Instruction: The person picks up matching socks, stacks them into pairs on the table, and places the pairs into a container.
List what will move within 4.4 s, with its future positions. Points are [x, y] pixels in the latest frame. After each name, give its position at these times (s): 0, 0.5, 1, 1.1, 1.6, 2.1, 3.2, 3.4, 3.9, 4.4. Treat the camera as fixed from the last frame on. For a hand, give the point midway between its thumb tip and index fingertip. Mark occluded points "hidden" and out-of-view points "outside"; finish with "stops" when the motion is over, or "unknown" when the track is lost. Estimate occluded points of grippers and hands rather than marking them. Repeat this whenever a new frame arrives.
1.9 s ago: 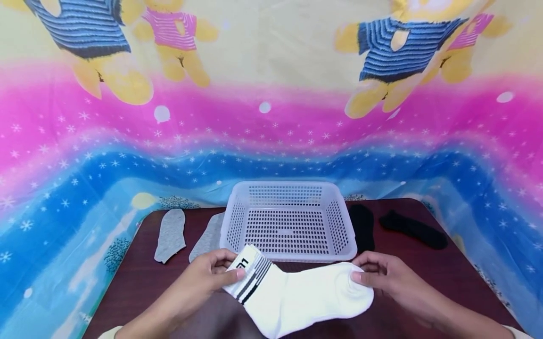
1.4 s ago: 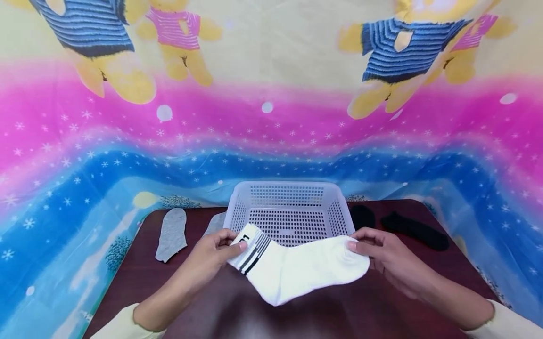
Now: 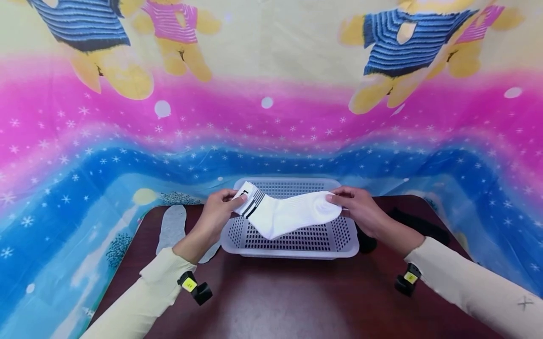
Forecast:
white socks with black stripes: [285, 215] [285, 214] [286, 216] [287, 217] [287, 225] [287, 226] stops
left hand: [246, 195] [251, 194] [257, 196] [259, 197] [259, 207] [259, 210] [259, 220] [259, 220] [262, 221] [266, 220]
right hand: [330, 197] [325, 196] [319, 199] [318, 200] [316, 208] [318, 207] [320, 215] [318, 214] [316, 215] [322, 217]

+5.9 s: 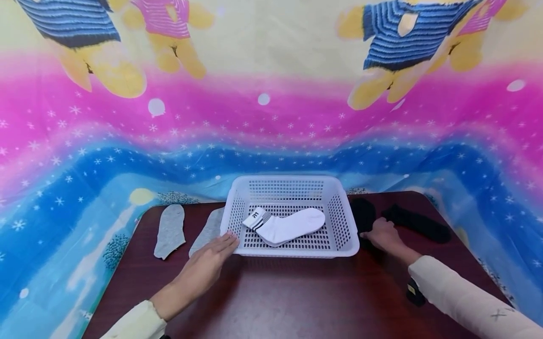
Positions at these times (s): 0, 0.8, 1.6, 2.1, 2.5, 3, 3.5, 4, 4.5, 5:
black ankle sock: [364, 218] [369, 234] [364, 251] [354, 262] [351, 264] [346, 268] [344, 274] [344, 279] [338, 288] [313, 292]
left hand: [233, 248] [240, 252] [291, 293] [334, 281] [339, 278] [331, 275] [331, 287] [333, 292] [317, 291] [286, 294]
right hand: [376, 232] [386, 247] [369, 264] [353, 273] [345, 276] [355, 266] [367, 249] [358, 252] [361, 273] [349, 281]

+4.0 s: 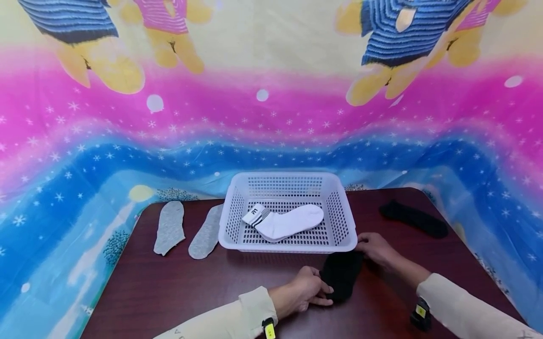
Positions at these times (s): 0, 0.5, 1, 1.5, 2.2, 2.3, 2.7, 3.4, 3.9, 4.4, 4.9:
black ankle sock: [342, 274] [335, 278] [311, 282] [295, 281] [292, 285] [291, 284] [290, 287] [289, 286] [280, 279] stops
black ankle sock: [414, 218] [414, 218] [414, 218] [414, 218] [414, 218] [414, 218] [414, 218] [414, 218] [414, 218] [414, 218] [397, 211]
left hand: [331, 287] [315, 286] [285, 289] [269, 286] [264, 289] [264, 289] [264, 290] [262, 286] [254, 249] [238, 240] [239, 244]
right hand: [356, 248] [359, 269] [347, 276] [333, 276] [325, 284] [325, 285] [326, 286] [326, 283] [345, 271] [382, 234] [402, 217]

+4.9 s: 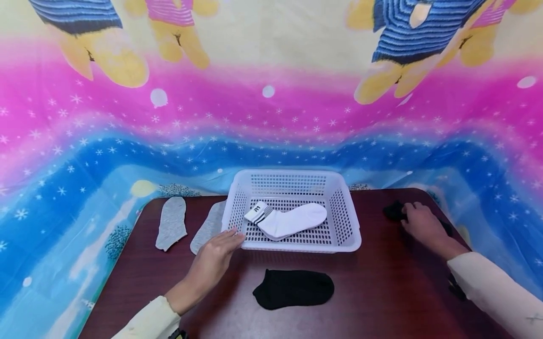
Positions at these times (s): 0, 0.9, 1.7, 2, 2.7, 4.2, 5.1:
black ankle sock: [402, 212] [404, 216] [394, 236] [391, 242] [381, 254] [395, 259] [397, 265]
left hand: [242, 243] [242, 243] [248, 245] [257, 246] [326, 286] [375, 268] [379, 266]
right hand: [406, 218] [413, 222] [403, 243] [400, 249] [390, 263] [417, 254] [416, 259]

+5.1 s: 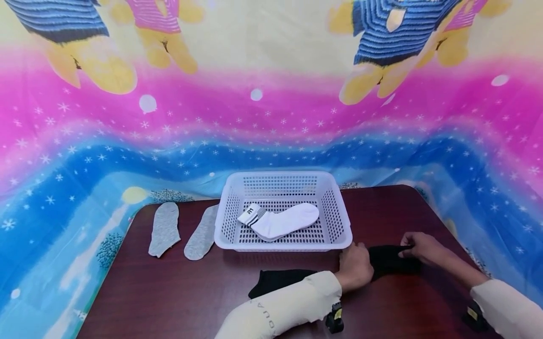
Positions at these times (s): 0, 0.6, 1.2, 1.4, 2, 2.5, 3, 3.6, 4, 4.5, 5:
black ankle sock: [387, 259] [376, 278] [323, 280] [311, 282] [291, 286] [289, 287] [291, 288] [294, 290] [294, 285] [292, 262] [285, 225]
left hand: [370, 262] [360, 283] [299, 280] [286, 281] [264, 284] [262, 286] [262, 288] [267, 285] [266, 286] [261, 256] [255, 221]
right hand: [405, 252] [397, 262] [358, 267] [348, 269] [325, 279] [321, 279] [323, 283] [325, 286] [329, 275] [334, 257] [326, 218]

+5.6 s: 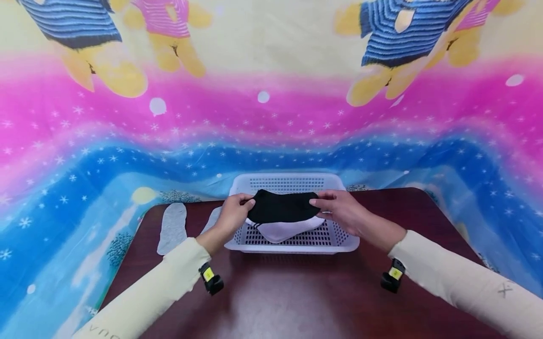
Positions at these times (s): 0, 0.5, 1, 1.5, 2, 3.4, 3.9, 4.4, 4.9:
black ankle sock: [283, 206] [282, 209] [283, 215] stops
gray ankle sock: [212, 220] [212, 220] [212, 220] [212, 220] [212, 220] [212, 220] [211, 230] stops
left hand: [256, 199] [262, 202] [261, 210] [261, 215] [263, 213] [209, 213] [206, 248] [209, 259] [207, 258]
right hand: [316, 200] [310, 201] [314, 206] [312, 211] [311, 211] [345, 233] [352, 254] stops

